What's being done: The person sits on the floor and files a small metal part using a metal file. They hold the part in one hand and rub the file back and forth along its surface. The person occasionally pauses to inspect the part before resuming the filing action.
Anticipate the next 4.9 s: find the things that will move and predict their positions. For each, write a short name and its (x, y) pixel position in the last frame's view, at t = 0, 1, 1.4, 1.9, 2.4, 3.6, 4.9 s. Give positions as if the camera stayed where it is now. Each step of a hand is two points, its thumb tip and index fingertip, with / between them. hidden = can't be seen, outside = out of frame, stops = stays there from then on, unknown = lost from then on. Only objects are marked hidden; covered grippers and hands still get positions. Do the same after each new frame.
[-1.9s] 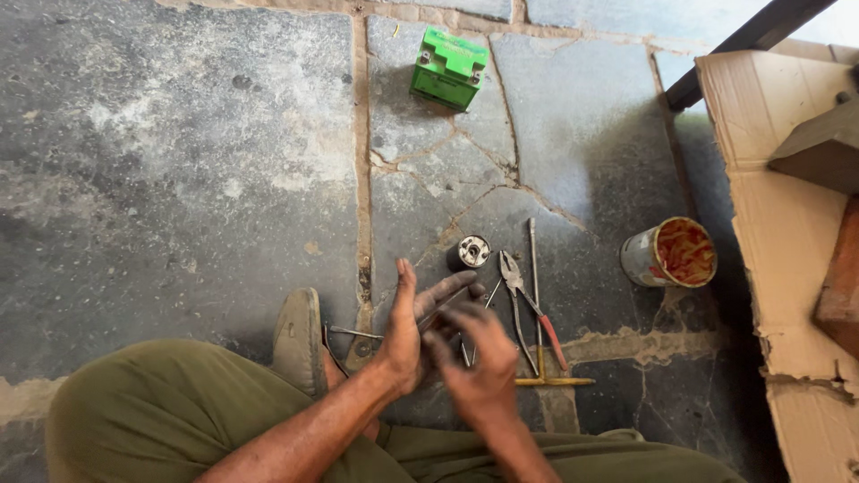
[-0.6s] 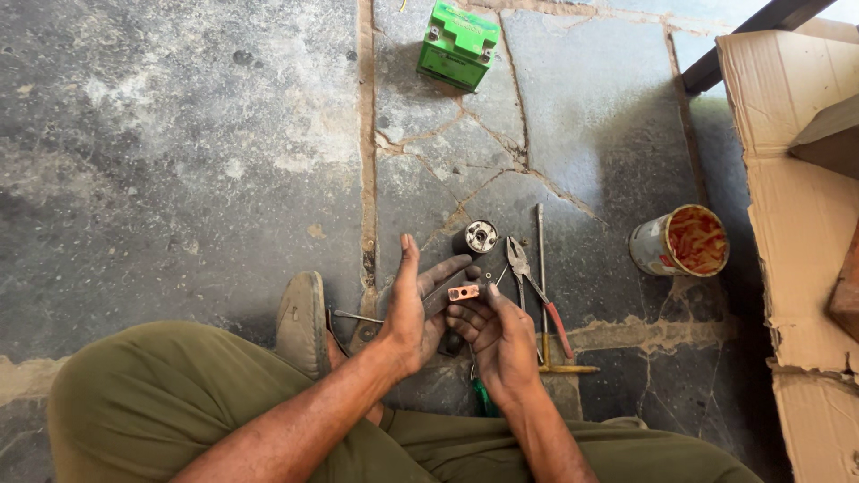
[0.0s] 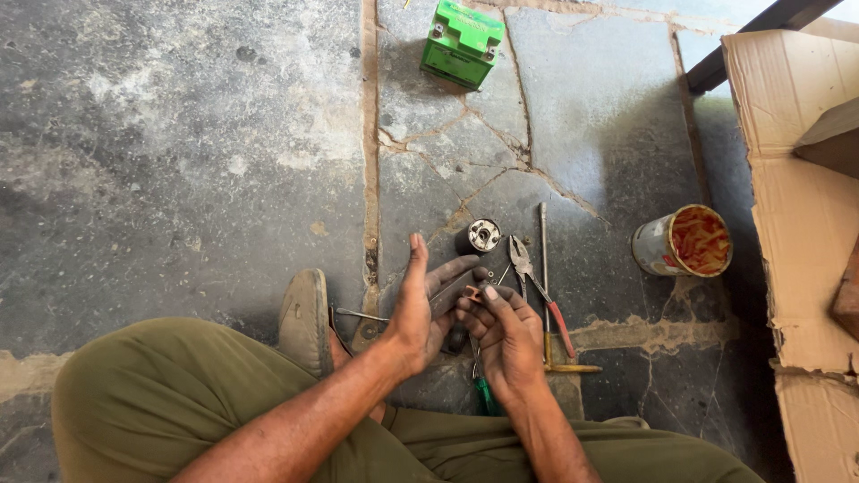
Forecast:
small copper contact plate: (472, 293) (458, 285) (446, 294) (444, 295) (468, 282) (457, 289) (482, 289)
left hand: (408, 239)/(478, 262) (427, 260)/(464, 265) (426, 256)/(462, 261) (426, 254)/(466, 254) (432, 256)/(467, 253) (394, 229)/(466, 247) (393, 231)/(465, 248)
right hand: (494, 292)/(485, 287) (463, 309)/(460, 291) (457, 309)/(453, 288) (460, 309)/(460, 290) (472, 299)/(475, 277) (475, 300)/(458, 281) (494, 287)/(485, 263)

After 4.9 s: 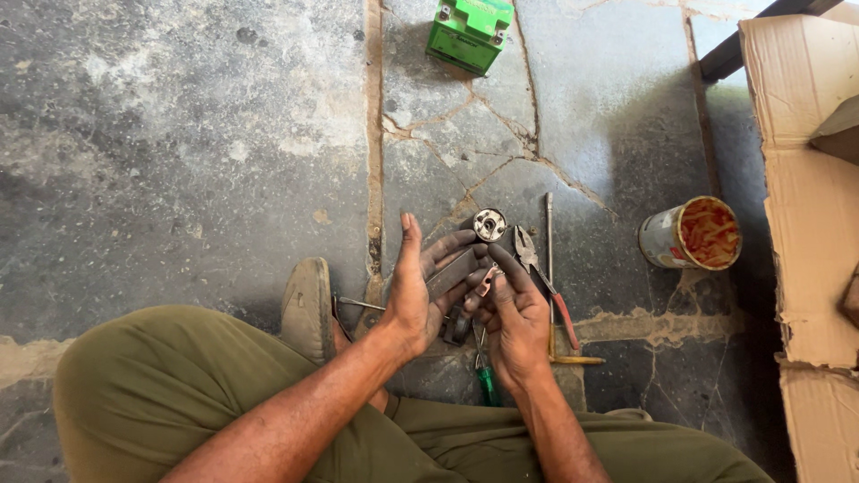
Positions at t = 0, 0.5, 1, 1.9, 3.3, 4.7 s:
left hand: (399, 220)/(471, 238) (393, 221)/(472, 241) (382, 233)/(465, 253) (380, 230)/(472, 253) stops
right hand: (501, 279)/(492, 254) (452, 299)/(459, 279) (454, 300)/(457, 283) (455, 297)/(457, 281) (464, 289)/(468, 281) (448, 305)/(452, 289)

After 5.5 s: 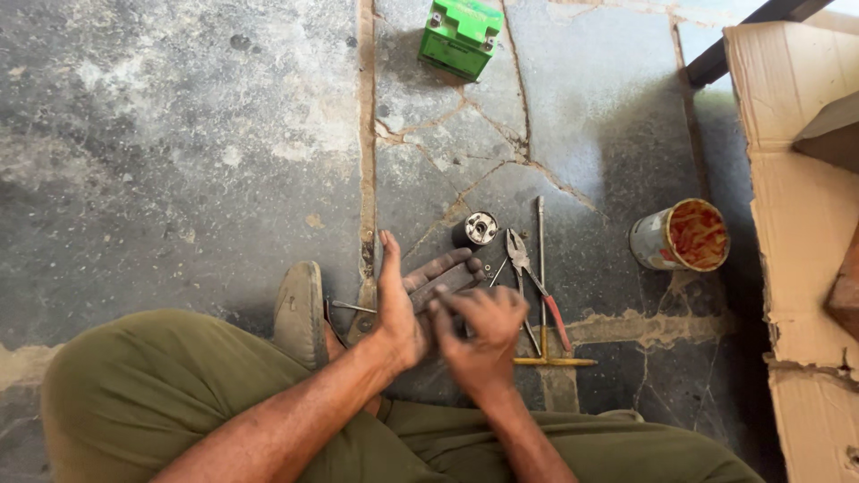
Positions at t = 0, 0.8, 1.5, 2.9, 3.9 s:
right hand: (443, 304)/(447, 294) (446, 302)/(451, 292) (430, 321)/(433, 305) (457, 290)/(463, 279) (438, 312)/(442, 296)

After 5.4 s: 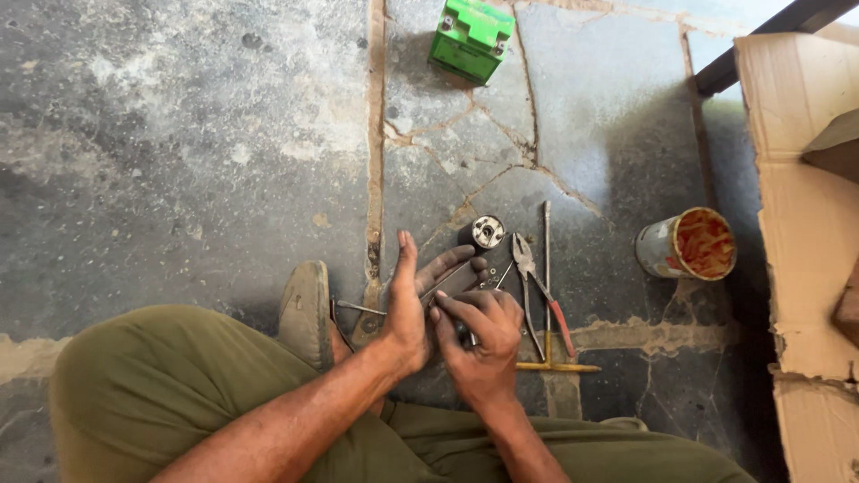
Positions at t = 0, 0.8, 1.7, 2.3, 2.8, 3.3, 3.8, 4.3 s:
flat dark metal file: (454, 283) (456, 286) (448, 301) (456, 291) (457, 288) (445, 302) (440, 287) (445, 287)
right hand: (449, 307)/(455, 289) (444, 319)/(444, 299) (463, 302)/(468, 285) (449, 317)/(448, 297) (448, 312)/(450, 296) (458, 297)/(464, 283) (453, 307)/(468, 277) (454, 309)/(475, 266)

